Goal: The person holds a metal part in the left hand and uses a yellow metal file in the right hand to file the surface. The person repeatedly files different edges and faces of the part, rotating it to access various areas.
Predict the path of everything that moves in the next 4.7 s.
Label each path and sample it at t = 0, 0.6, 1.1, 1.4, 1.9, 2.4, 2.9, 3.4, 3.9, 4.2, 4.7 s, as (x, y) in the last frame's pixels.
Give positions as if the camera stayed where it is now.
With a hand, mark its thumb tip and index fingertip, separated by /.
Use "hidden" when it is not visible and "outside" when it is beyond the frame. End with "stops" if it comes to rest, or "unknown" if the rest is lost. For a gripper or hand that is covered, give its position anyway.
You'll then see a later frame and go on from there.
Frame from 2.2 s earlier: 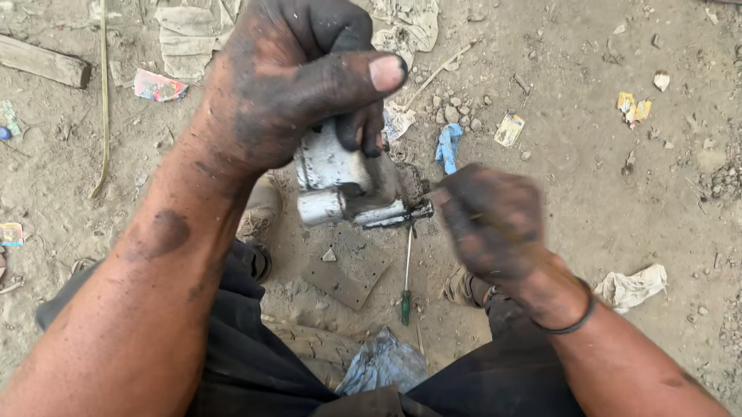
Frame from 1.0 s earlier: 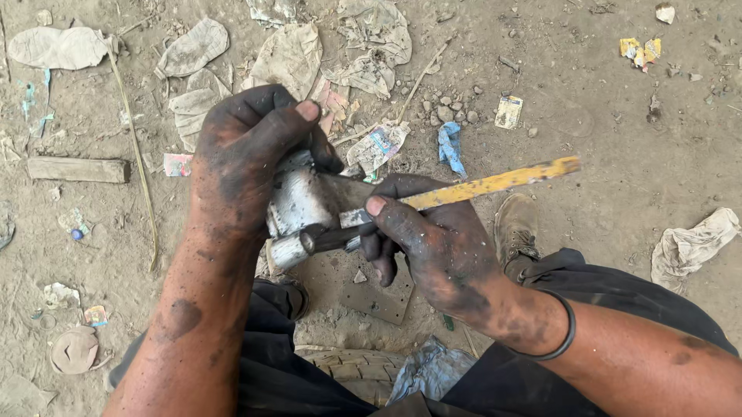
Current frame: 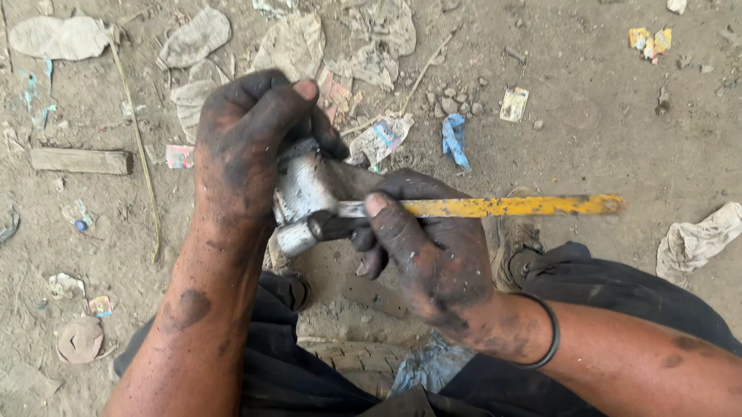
greasy cast metal engine cover: (325, 195) (336, 216) (358, 237) (359, 249) (352, 246) (347, 247) (343, 242) (338, 245) (334, 241) (338, 241) (355, 239)
flat yellow metal file blade: (480, 207) (482, 168) (462, 113) (448, 133) (445, 161) (462, 170) (463, 168) (468, 184) (462, 172) (455, 175) (446, 156)
left hand: (305, 92)/(304, 127) (337, 118)/(351, 134) (384, 173)/(385, 114) (369, 203)/(388, 129) (356, 199)/(376, 123) (358, 193)/(376, 123) (354, 187)/(374, 121) (356, 185)/(375, 121) (350, 183)/(369, 124) (348, 181)/(365, 125) (350, 195)/(362, 128)
right hand: (378, 204)/(368, 220) (373, 175)/(367, 194) (368, 153)/(373, 203) (370, 182)/(377, 221) (370, 193)/(375, 225) (369, 199)/(366, 222) (367, 203)/(360, 224) (366, 201)/(357, 219) (372, 203)/(364, 217) (374, 190)/(371, 212) (376, 186)/(381, 219)

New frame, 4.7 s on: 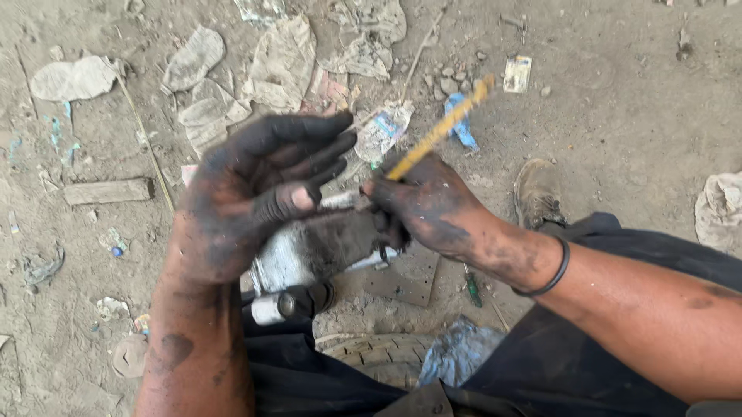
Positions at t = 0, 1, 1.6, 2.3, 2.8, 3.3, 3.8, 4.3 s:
greasy cast metal engine cover: (325, 244) (321, 241) (353, 221) (307, 198) (303, 189) (298, 190) (309, 195) (312, 202)
flat yellow metal file blade: (427, 142) (468, 168) (470, 135) (434, 146) (426, 145) (418, 124) (427, 106) (431, 132)
left hand: (304, 202)/(323, 129) (288, 159)/(299, 176) (333, 124)/(349, 151) (281, 171)/(270, 142) (280, 147)/(265, 128) (266, 138)/(251, 130) (296, 153)/(282, 137) (266, 147)/(279, 142)
right hand: (358, 183)/(369, 216) (402, 184)/(388, 188) (407, 151)/(403, 167) (349, 169)/(356, 197) (344, 172)/(344, 199) (331, 147)/(335, 184) (343, 146)/(344, 186) (358, 166)/(364, 198)

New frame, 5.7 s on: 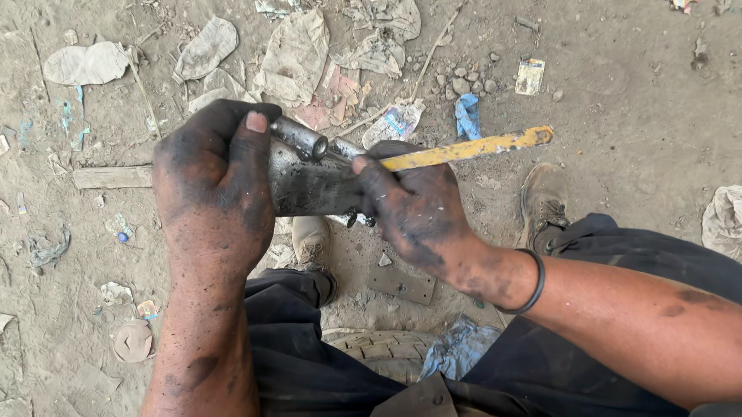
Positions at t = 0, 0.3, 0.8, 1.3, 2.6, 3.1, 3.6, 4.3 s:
greasy cast metal engine cover: (311, 177) (311, 175) (312, 179) (313, 184) (310, 185) (314, 183) (311, 186) (325, 196)
flat yellow metal file blade: (446, 153) (445, 145) (437, 134) (444, 151) (439, 139) (441, 129) (433, 129) (433, 121)
left hand: (251, 119)/(267, 117) (248, 112)/(265, 107) (246, 122)/(264, 117) (247, 122)/(260, 115) (238, 128)/(254, 120) (244, 126)/(261, 118) (241, 130)/(259, 122) (252, 139)/(274, 133)
right hand: (366, 166)/(364, 188) (367, 164)/(367, 193) (363, 155)/(366, 183) (372, 158)/(377, 184) (366, 157)/(369, 191) (361, 158)/(365, 190) stops

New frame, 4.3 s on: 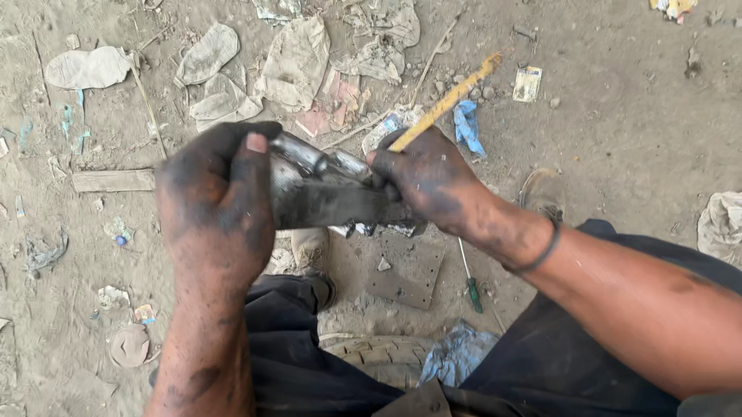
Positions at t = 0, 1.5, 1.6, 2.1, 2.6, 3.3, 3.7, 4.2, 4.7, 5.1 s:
greasy cast metal engine cover: (322, 191) (308, 177) (306, 174) (299, 174) (304, 174) (297, 177) (301, 176) stops
flat yellow metal file blade: (431, 116) (444, 143) (453, 141) (443, 141) (441, 128) (420, 124) (432, 130) (442, 139) (426, 119) (424, 140)
left hand: (249, 133)/(271, 127) (247, 122)/(239, 102) (248, 126)/(238, 109) (243, 117)/(237, 107) (247, 123)/(237, 109) (246, 125)/(238, 108) (249, 117)/(237, 105) (253, 125)/(241, 114) (268, 132)/(256, 108) (232, 116)/(224, 107)
right hand: (356, 148)/(365, 181) (387, 160)/(384, 180) (395, 156)/(397, 178) (383, 153)/(384, 172) (385, 151)/(394, 171) (365, 165)/(373, 186) (369, 148)/(372, 173) (377, 150)/(382, 171) (377, 159)/(383, 182) (372, 172)/(376, 190)

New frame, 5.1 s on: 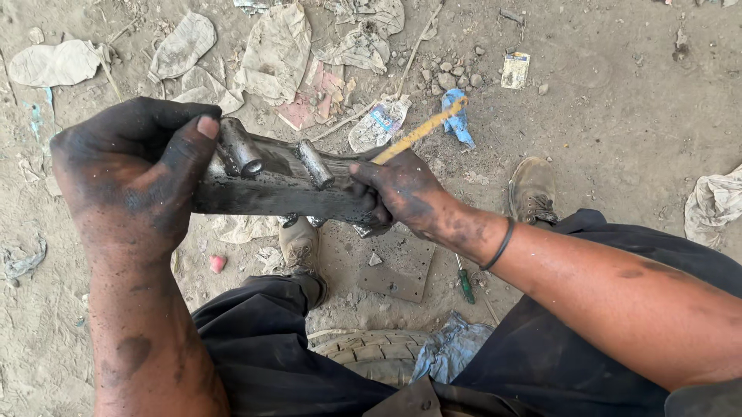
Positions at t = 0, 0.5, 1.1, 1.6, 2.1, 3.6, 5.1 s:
greasy cast metal engine cover: (288, 183) (283, 186) (283, 179) (282, 180) (279, 178) (278, 166) (288, 182)
flat yellow metal file blade: (412, 138) (423, 154) (418, 145) (432, 145) (440, 145) (432, 126) (435, 125)
left hand: (209, 117)/(200, 108) (206, 108)/(202, 107) (198, 102)/(197, 108) (195, 105)/(193, 110) (194, 101)/(193, 107) (170, 109)/(181, 122) (183, 117)/(190, 129)
right hand: (359, 171)/(364, 190) (365, 171)/(370, 199) (359, 168)/(367, 196) (385, 174)/(384, 188) (385, 169)/(388, 183) (384, 153)/(391, 172) (387, 162)/(398, 178)

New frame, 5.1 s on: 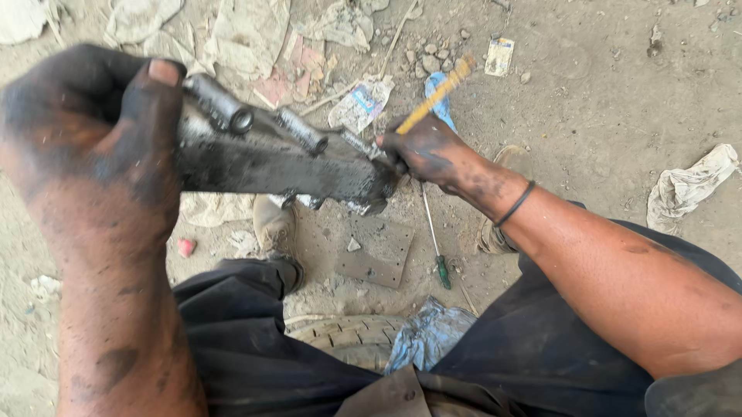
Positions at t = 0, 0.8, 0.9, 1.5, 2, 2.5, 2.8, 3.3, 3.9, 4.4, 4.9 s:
greasy cast metal engine cover: (272, 156) (248, 152) (248, 150) (243, 151) (237, 150) (232, 145) (230, 145) (239, 138) (236, 137) (237, 133) (240, 131)
flat yellow metal file blade: (422, 109) (420, 147) (419, 144) (402, 143) (421, 135) (422, 144) (425, 143) (420, 140) (411, 145) (412, 126) (416, 122)
left hand: (153, 75)/(161, 89) (137, 76)/(125, 83) (137, 79)/(120, 84) (125, 78)/(104, 95) (110, 82)/(92, 91) (88, 74)/(75, 88) (84, 74)/(65, 88) (68, 87)/(83, 93) (75, 107)/(98, 99) (82, 97)/(105, 95) (84, 93)/(105, 92)
right hand: (373, 145)/(383, 162) (374, 172)/(378, 173) (373, 165)/(376, 176) (357, 169)/(358, 181) (380, 161)/(382, 169) (375, 156)/(374, 171) (376, 150)/(375, 159) (372, 142)/(370, 149) (356, 147)/(366, 146) (350, 141)/(357, 158) (358, 139)/(364, 148)

